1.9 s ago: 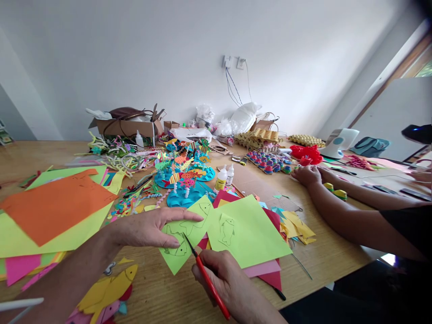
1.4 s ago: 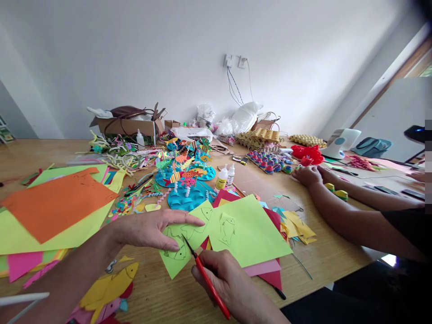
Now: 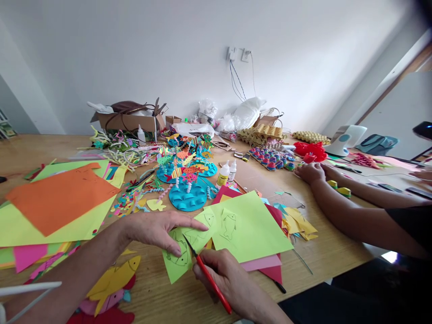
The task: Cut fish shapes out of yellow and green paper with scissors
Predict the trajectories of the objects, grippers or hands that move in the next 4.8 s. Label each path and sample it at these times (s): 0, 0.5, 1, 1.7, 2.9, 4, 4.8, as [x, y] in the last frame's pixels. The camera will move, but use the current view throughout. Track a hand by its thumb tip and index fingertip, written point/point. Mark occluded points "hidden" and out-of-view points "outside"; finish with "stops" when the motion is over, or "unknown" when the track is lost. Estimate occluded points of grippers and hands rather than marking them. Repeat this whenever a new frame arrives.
red-handled scissors: [203, 267] [200, 266] [201, 266] [201, 268] [241, 260] [242, 239] [221, 246]
green paper piece with one fish drawing: [178, 257] [179, 258] [179, 259] [179, 262] [185, 263] [190, 219] [195, 296]
left hand: [181, 260]/[209, 230] [176, 259]/[207, 231] [177, 261]/[206, 230] [183, 268]/[209, 228] [186, 264]/[210, 236] [195, 210]/[190, 212] [191, 287]/[203, 297]
right hand: [194, 266]/[208, 282] [190, 263]/[207, 279] [192, 263]/[207, 279] [193, 267]/[206, 279] [228, 252]/[240, 274] [245, 254]/[239, 243] [231, 255]/[220, 244]

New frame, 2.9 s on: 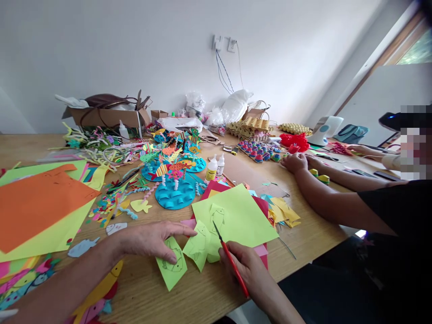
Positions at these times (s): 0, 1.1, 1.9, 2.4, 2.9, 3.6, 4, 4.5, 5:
red-handled scissors: [228, 255] [231, 232] [210, 242] [204, 245] [230, 226] [226, 247] [226, 244] [248, 240] [242, 221]
green paper piece with one fish drawing: [171, 264] [174, 218] [179, 299] [174, 258] [187, 258] [193, 250] [201, 246] [211, 238] [201, 220]
green paper offcut with fish drawings: [199, 245] [199, 245] [199, 245] [199, 245] [199, 245] [199, 245] [199, 245] [227, 245] [225, 230]
left hand: [172, 266]/[198, 233] [180, 209]/[175, 211] [175, 289]/[188, 299] [178, 253]/[175, 246] [195, 254]/[194, 258] [195, 244]/[207, 243] [201, 241]/[212, 242] [215, 235]/[221, 240] [201, 220]/[206, 224]
right hand: [215, 248]/[228, 268] [233, 247]/[228, 237] [220, 249]/[209, 240] [215, 247]/[205, 248] [236, 236]/[235, 235] [236, 268]/[231, 258] [234, 266]/[232, 254] [235, 242]/[238, 239] [238, 228]/[240, 226]

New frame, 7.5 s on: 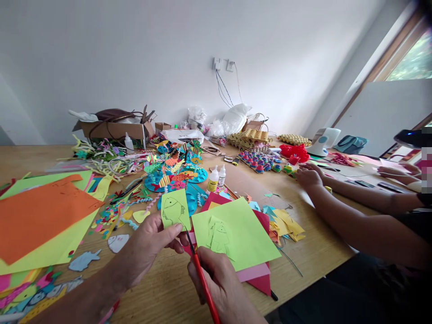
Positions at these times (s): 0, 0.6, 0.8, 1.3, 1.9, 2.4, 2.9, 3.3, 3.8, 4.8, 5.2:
green paper piece with one fish drawing: [175, 212] [176, 212] [176, 213] [177, 214] [180, 218] [181, 219] [182, 222] [184, 222] [185, 225] [185, 227] [186, 229]
left hand: [188, 226]/[188, 231] [189, 227]/[189, 233] [189, 228]/[190, 233] [190, 228]/[192, 232] [190, 231]/[191, 238] [189, 230]/[190, 237] [191, 233]/[193, 236] [189, 231]/[191, 234] [193, 234]/[192, 235] [190, 228]/[190, 224] [194, 231]/[189, 234]
right hand: [189, 262]/[199, 283] [187, 259]/[198, 282] [188, 260]/[197, 284] [190, 259]/[200, 285] [192, 262]/[206, 283] [192, 261]/[207, 282] [193, 265]/[206, 286] [194, 262]/[207, 283] [193, 264]/[206, 284] [194, 262]/[190, 286] [193, 257]/[183, 281]

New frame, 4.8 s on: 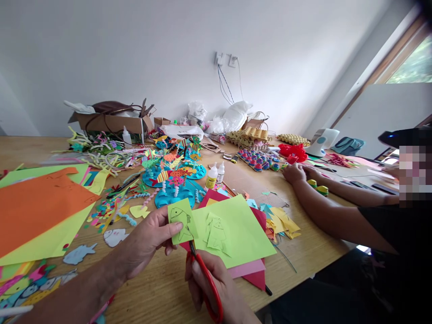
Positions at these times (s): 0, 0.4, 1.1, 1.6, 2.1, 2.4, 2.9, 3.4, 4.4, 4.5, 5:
green paper piece with one fish drawing: [183, 222] [184, 224] [184, 225] [185, 225] [185, 226] [186, 228] [185, 233] [182, 235] [184, 238] stops
left hand: [188, 224]/[188, 219] [192, 226]/[186, 229] [192, 228]/[188, 229] [190, 228]/[191, 225] [192, 229]/[190, 228] [183, 216]/[181, 220] [188, 224]/[180, 228] [188, 222]/[178, 229] [192, 230]/[183, 233] stops
right hand: [191, 257]/[187, 281] [191, 252]/[180, 275] [192, 250]/[184, 271] [191, 252]/[185, 274] [192, 252]/[185, 276] [192, 251]/[189, 276] [194, 255]/[185, 278] [190, 256]/[188, 281] [190, 259]/[185, 281] [189, 259]/[185, 282] [188, 258]/[178, 283]

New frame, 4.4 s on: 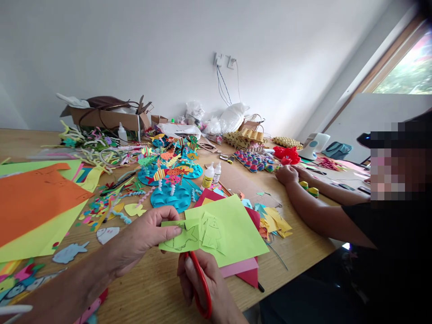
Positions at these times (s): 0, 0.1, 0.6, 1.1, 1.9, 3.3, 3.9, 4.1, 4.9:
red-handled scissors: [194, 266] [194, 266] [194, 268] [196, 267] [197, 267] [199, 235] [200, 254] [194, 263] [191, 264]
green paper piece with one fish drawing: [180, 236] [180, 236] [181, 238] [184, 239] [186, 239] [172, 255] [169, 223] stops
left hand: [188, 228]/[179, 231] [188, 228]/[180, 232] [188, 225]/[179, 234] [189, 228]/[178, 237] [191, 228]/[180, 237] [177, 245]/[183, 230] [185, 217]/[188, 215] [183, 215]/[181, 222] [185, 216]/[189, 216]
right hand: [185, 257]/[180, 279] [185, 256]/[180, 279] [184, 256]/[173, 281] [186, 255]/[174, 282] [185, 255]/[180, 280] [180, 247]/[187, 239] [187, 241]/[191, 260] [181, 256]/[190, 281] [180, 256]/[185, 279]

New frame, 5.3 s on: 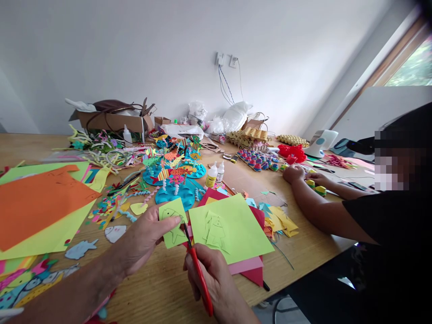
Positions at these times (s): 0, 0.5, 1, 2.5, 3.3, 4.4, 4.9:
red-handled scissors: [196, 261] [196, 262] [197, 265] [197, 268] stops
green paper piece with one fish drawing: [173, 222] [174, 224] [175, 226] [175, 230] [183, 236] [187, 238] [186, 239]
left hand: [189, 217]/[194, 212] [190, 217]/[194, 210] [193, 221]/[196, 215] [194, 226]/[194, 224] [192, 224]/[182, 228] [192, 228]/[183, 230] [193, 227]/[185, 233]
right hand: [186, 254]/[191, 276] [187, 257]/[193, 279] [187, 258]/[193, 280] [188, 261]/[199, 283] [191, 254]/[189, 278] [191, 253]/[180, 273] [189, 254]/[179, 275]

